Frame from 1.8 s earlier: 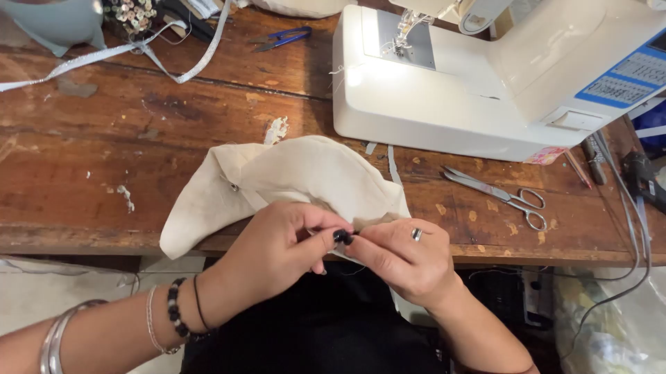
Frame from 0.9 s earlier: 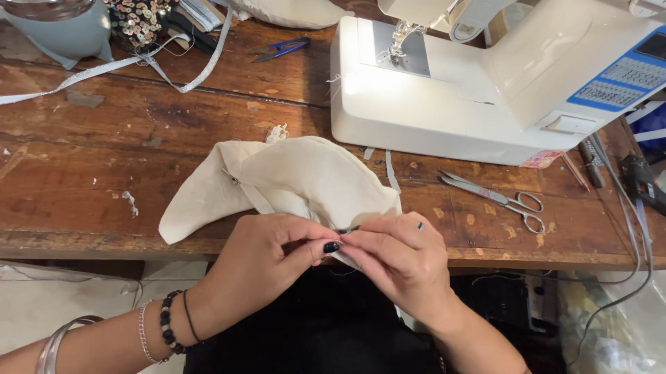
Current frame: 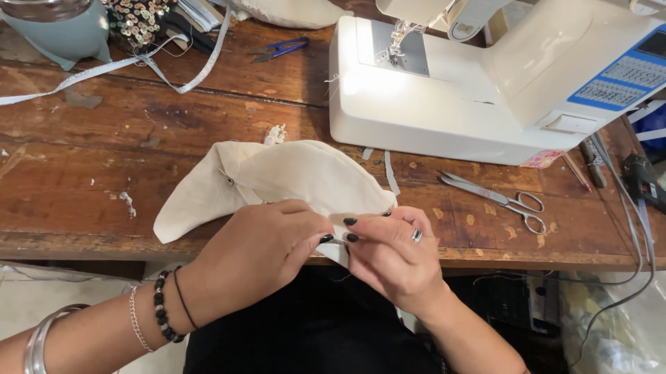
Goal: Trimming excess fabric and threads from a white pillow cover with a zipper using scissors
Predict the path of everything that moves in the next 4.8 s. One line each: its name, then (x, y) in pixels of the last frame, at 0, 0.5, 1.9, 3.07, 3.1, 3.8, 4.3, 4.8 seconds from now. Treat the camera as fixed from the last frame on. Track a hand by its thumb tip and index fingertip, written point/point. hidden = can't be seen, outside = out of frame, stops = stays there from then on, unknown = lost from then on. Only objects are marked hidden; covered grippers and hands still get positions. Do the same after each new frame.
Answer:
white zippered fabric cover: (291, 187) (291, 190) (288, 190) (288, 190) (288, 190) (290, 192) (289, 195) (287, 204)
needle with white thread: hidden (341, 242) (350, 246) (338, 246) (337, 243) (328, 257) stops
left hand: (315, 241)/(327, 238) (334, 259)/(341, 241) (312, 265)/(321, 254) (301, 247)/(319, 252) (301, 242)/(318, 250) (303, 264)/(319, 256) (305, 252)/(324, 233) (301, 264)/(313, 262)
right hand: (345, 246)/(355, 245) (351, 239)/(351, 242) (372, 247)/(378, 251) (386, 240)/(395, 246) (387, 239)/(395, 247) (371, 247)/(381, 249) (369, 256)/(377, 256) (378, 271)/(388, 262)

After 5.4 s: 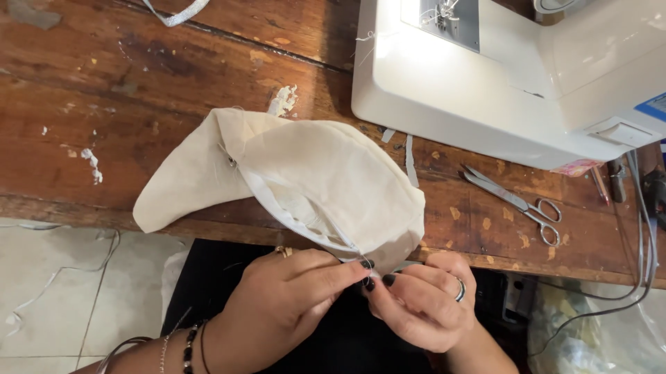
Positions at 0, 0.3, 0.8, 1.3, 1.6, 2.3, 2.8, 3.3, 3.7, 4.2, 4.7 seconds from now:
needle with white thread: (289, 268) (273, 274) (251, 281) (369, 255) hidden hidden hidden hidden hidden hidden hidden
left hand: (334, 288)/(362, 271) (340, 284)/(354, 269) (191, 314)/(209, 291) (343, 259)/(352, 246) (324, 268)/(337, 248) (343, 274)/(358, 268) (333, 268)/(344, 260) (332, 266)/(342, 261) (337, 256)/(337, 257) (341, 270)/(355, 258) (343, 262)/(355, 252)
right hand: (374, 280)/(375, 286) (371, 272)/(370, 282) (386, 270)/(396, 262) (389, 277)/(400, 266) (389, 257)/(397, 252) (360, 280)/(364, 280) (393, 258)/(400, 244) (355, 265)/(351, 260) (359, 259)/(365, 279) (366, 257)/(368, 247) (353, 267)/(369, 258)

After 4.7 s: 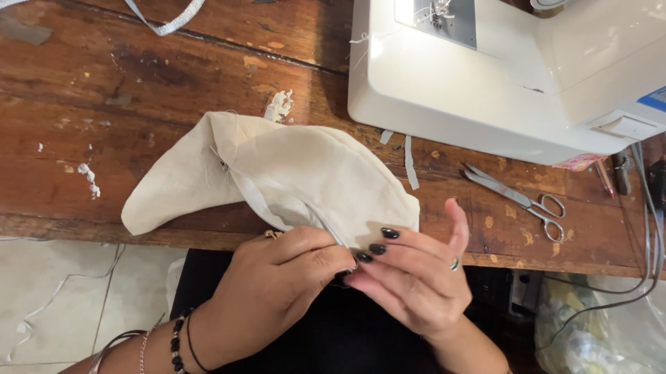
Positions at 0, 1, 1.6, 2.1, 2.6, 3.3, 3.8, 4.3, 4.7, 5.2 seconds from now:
white zippered fabric cover: (283, 183) (288, 182) (292, 183) (292, 189) (296, 186) (292, 190) (292, 193) (289, 195) (290, 195) (293, 190)
silver scissors: (521, 199) (521, 199) (521, 199) (521, 199) (521, 199) (531, 237) (436, 336) (393, 325) (400, 323) (490, 331)
needle with white thread: hidden hidden (343, 283) (348, 287) hidden hidden hidden hidden hidden (326, 321)
left hand: (338, 274)/(351, 262) (306, 280)/(325, 261) (324, 300)/(337, 286) (335, 295)/(346, 285) (346, 276)/(348, 275) (332, 276)/(345, 274) (332, 280)/(345, 281) (326, 288)/(343, 280) (326, 287)/(346, 279) (308, 321)/(319, 318)
right hand: (350, 275)/(365, 266) (366, 241)/(378, 242) (368, 278)/(357, 275) (366, 291)/(364, 292) (527, 223)/(513, 219) (556, 289)/(551, 253) outside outside/(446, 368) outside/(447, 359) outside/(497, 365)

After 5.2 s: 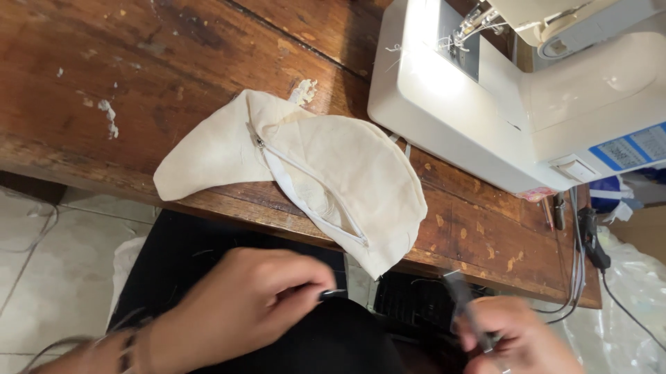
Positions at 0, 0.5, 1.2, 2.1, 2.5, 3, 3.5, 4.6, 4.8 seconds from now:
white zippered fabric cover: (305, 170) (305, 170) (319, 179) (350, 176) (356, 172) (377, 198) (361, 200) (378, 204) (377, 201)
silver scissors: (470, 317) (518, 227) (528, 222) stops
left hand: (317, 290)/(326, 289) (272, 259)/(277, 238) (377, 234)/(377, 231) (338, 195)/(344, 172) (313, 169)/(317, 146) (359, 201)/(356, 177) (352, 235)/(358, 178) (348, 227)/(359, 193) (348, 213)/(363, 206)
right hand: (468, 364)/(469, 350) (539, 254)/(541, 230) (425, 249)/(412, 247) (414, 246)/(423, 228) (439, 241)/(432, 228) (454, 237)/(451, 230) (410, 217)/(416, 184) (456, 197)/(451, 187) (426, 215)/(431, 213)

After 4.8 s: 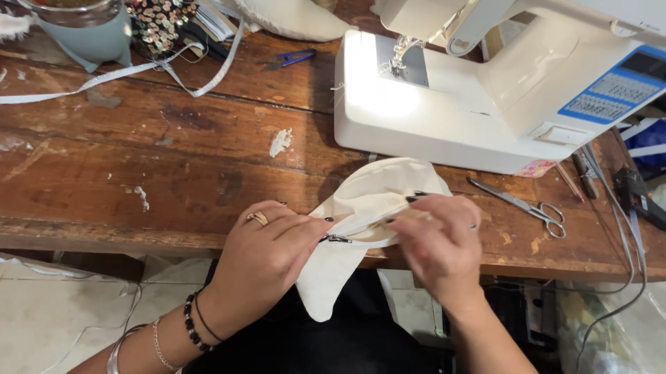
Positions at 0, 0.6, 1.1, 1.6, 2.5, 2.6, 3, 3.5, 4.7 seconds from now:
white zippered fabric cover: (362, 218) (368, 212) (360, 216) (378, 209) (375, 213) (375, 213) (373, 212) (373, 212) (382, 212)
left hand: (318, 233)/(329, 225) (340, 245)/(341, 246) (343, 325)/(327, 318) (360, 237)/(344, 240) (341, 233)/(341, 240) (341, 233)/(340, 240) (343, 231)/(341, 239) (340, 225)/(337, 237) (340, 253)/(353, 244)
right hand: (400, 220)/(401, 217) (357, 254)/(363, 231) (370, 247)/(367, 235) (376, 234)/(369, 234) (363, 250)/(368, 240) (353, 249)/(363, 239) (353, 249)/(363, 259) (350, 244)/(353, 235) (371, 296)/(369, 289)

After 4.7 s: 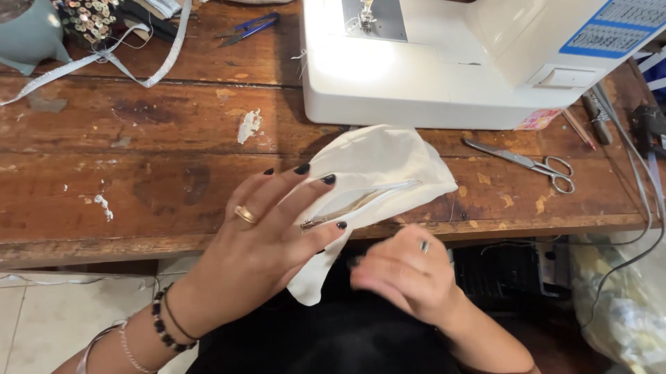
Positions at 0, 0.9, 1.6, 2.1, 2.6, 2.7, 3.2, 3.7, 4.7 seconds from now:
white zippered fabric cover: (362, 192) (361, 200) (342, 196) (328, 199) (328, 199) (328, 199) (334, 197) (334, 199) (340, 198)
needle with white thread: hidden hidden (344, 237) (343, 250) (343, 264) (342, 267) (347, 263) (341, 293) hidden
left hand: (320, 243)/(333, 231) (320, 224)/(327, 225) (310, 210)/(331, 193) (297, 161)/(320, 166) unknown
right hand: (357, 284)/(356, 276) (352, 267)/(348, 256) (380, 249)/(378, 246) (357, 268)/(358, 267) (352, 301)/(353, 295) (353, 302)/(351, 295) (364, 300)/(365, 295) (383, 333)/(371, 329) (339, 244)/(333, 239)

